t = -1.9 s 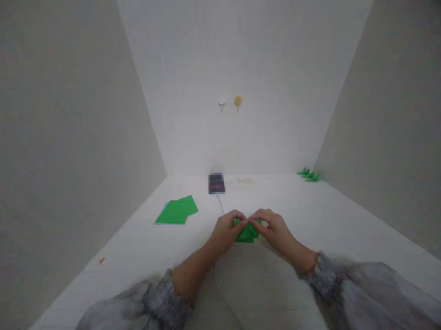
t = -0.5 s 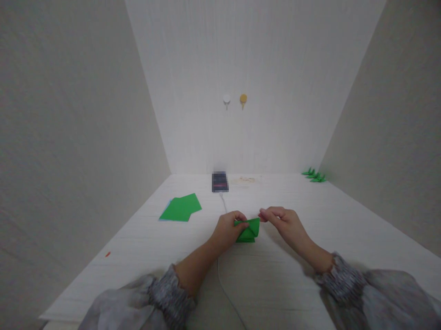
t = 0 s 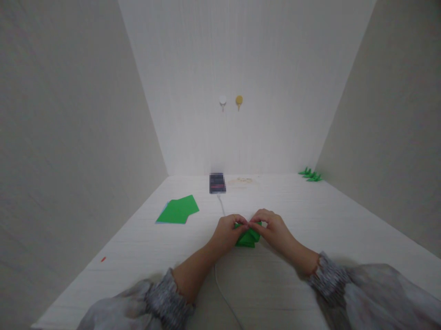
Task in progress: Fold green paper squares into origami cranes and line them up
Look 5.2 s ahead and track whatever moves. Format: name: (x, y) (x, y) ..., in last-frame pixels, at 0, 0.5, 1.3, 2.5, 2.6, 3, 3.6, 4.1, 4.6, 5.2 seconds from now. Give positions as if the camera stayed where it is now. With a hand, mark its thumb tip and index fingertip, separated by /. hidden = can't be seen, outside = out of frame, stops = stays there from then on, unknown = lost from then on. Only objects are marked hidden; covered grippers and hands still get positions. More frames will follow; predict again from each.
partly folded green origami paper: (248, 236) (243, 229) (247, 229) (245, 222) (245, 222) (245, 222) (241, 219) (240, 217) (252, 238) (250, 239)
left hand: (247, 226)/(248, 227) (240, 221)/(239, 223) (246, 221)/(246, 223) (244, 218)/(241, 219) (243, 218)/(242, 219) (242, 218)/(243, 220) (242, 209)/(243, 213) (246, 209)/(246, 210) (254, 224)/(251, 217) (254, 236)/(249, 230)
right hand: (249, 223)/(250, 228) (257, 212)/(260, 218) (253, 222)/(249, 221) (250, 220)/(250, 219) (251, 219)/(249, 219) (251, 221)/(253, 225) (249, 219)/(247, 217) (248, 222)/(244, 216) (252, 220)/(252, 220) (251, 221)/(255, 228)

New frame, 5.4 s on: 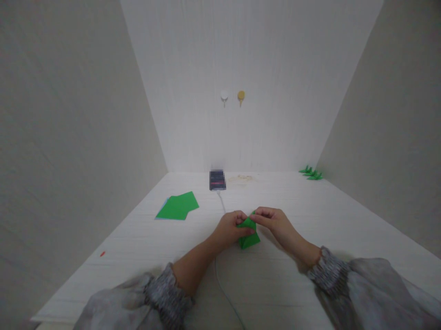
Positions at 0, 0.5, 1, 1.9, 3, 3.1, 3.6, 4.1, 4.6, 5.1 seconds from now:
partly folded green origami paper: (249, 233) (246, 229) (246, 227) (248, 227) (248, 230) (248, 230) (249, 231) (248, 229) (250, 220) (251, 219)
left hand: (255, 232)/(249, 225) (251, 226)/(248, 222) (249, 224)/(251, 220) (249, 228)/(255, 222) (257, 231)/(252, 222) (258, 233)/(252, 223) (259, 234)/(254, 223) (255, 226)/(250, 216) (255, 226)/(244, 209) (256, 231)/(245, 211)
right hand: (251, 216)/(255, 222) (254, 214)/(251, 220) (254, 215)/(250, 219) (259, 209)/(257, 218) (257, 209)/(256, 217) (259, 208)/(258, 214) (256, 209)/(257, 219) (251, 213)/(254, 217) (255, 209)/(257, 212) (252, 213)/(253, 216)

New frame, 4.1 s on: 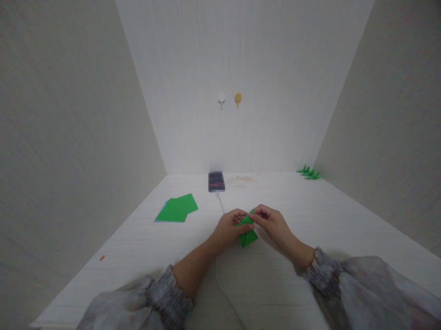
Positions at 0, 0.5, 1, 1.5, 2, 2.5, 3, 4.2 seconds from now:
partly folded green origami paper: (247, 231) (249, 222) (250, 221) (251, 220) (247, 223) (246, 224) (249, 227) (246, 221)
left hand: (254, 228)/(249, 218) (253, 228)/(243, 211) (255, 233)/(244, 213) (255, 240)/(245, 214) (248, 220)/(242, 215) (242, 218)/(243, 216) (249, 222)/(244, 218) (254, 233)/(249, 215)

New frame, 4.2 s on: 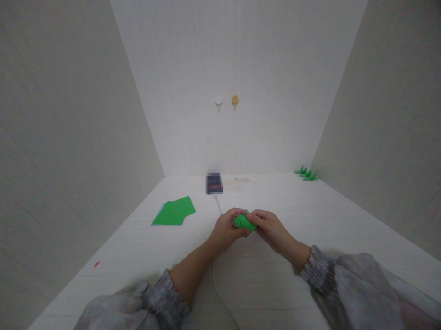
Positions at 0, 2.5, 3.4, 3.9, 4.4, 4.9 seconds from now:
partly folded green origami paper: (245, 222) (243, 224) (240, 220) (244, 219) (243, 215) (242, 213)
left hand: (253, 233)/(247, 216) (236, 211)/(227, 205) (236, 212)/(226, 206) (239, 215)/(236, 213) (241, 219)/(240, 215) (235, 210)/(234, 207)
right hand: (249, 216)/(247, 222) (243, 220)/(242, 226) (241, 230)/(244, 235) (246, 226)/(247, 229) (248, 219)/(245, 216) (250, 220)/(246, 217)

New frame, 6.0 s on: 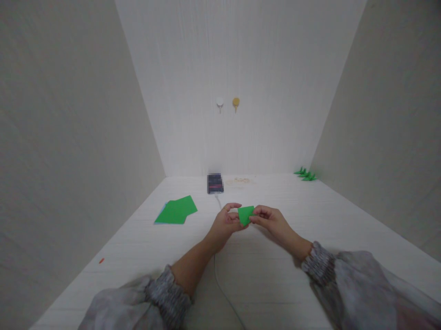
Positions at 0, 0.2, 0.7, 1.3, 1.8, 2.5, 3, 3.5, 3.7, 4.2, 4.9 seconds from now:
right hand: (250, 218)/(253, 219) (252, 216)/(254, 218) (252, 213)/(255, 217) (251, 215)/(255, 217) (250, 215)/(256, 217) (250, 213)/(255, 213) (254, 209)/(256, 209) (247, 219)/(253, 226) (247, 220)/(253, 227) (249, 218)/(254, 226) (252, 215)/(259, 223)

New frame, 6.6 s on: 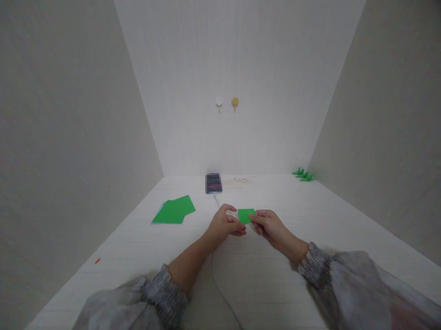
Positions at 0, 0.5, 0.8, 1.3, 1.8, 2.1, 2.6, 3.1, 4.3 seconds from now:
partly folded green origami paper: (246, 216) (247, 208) (243, 212) (246, 223) stops
left hand: (247, 224)/(235, 212) (246, 215)/(234, 205) (242, 220)/(232, 206) (238, 212)/(233, 207) (239, 213)/(236, 212) (238, 213)/(236, 212) (238, 215)/(236, 213) (238, 215)/(236, 213) (243, 218)/(239, 212)
right hand: (249, 215)/(256, 225) (251, 208)/(255, 220) (245, 217)/(246, 215) (243, 221)/(246, 217) (245, 217)/(244, 212) (246, 216)/(245, 213) (246, 217)/(240, 214) stops

